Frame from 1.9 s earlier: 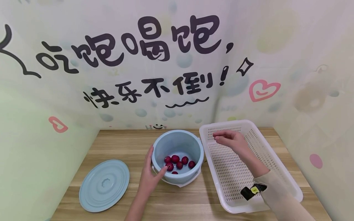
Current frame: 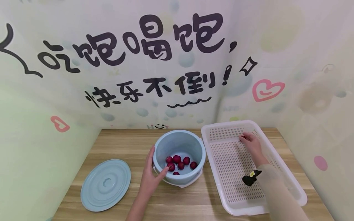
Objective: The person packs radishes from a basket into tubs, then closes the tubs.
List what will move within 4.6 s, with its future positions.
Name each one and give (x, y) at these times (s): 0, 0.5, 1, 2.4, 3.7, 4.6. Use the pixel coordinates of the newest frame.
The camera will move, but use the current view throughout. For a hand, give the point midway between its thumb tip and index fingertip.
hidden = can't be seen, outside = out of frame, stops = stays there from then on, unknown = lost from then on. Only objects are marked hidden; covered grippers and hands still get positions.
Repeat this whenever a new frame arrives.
small red radish: (241, 141) (239, 144) (237, 142) (234, 135) (207, 132) hidden
right hand: (241, 134) (237, 143) (236, 142) (233, 134) (205, 132) (187, 136)

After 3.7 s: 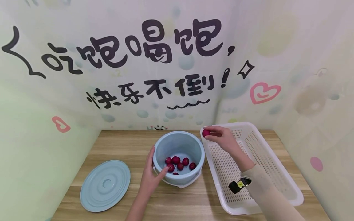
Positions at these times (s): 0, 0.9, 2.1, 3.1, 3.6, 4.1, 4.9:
round light blue lid: (106, 185) (106, 185) (107, 184) (105, 184) (104, 180) (101, 162) (154, 125)
left hand: (161, 156) (159, 155) (100, 167) (76, 186) (77, 185) (71, 167) (121, 134)
right hand: (204, 133) (187, 136) (128, 167) (127, 181) (124, 178) (126, 162) (189, 126)

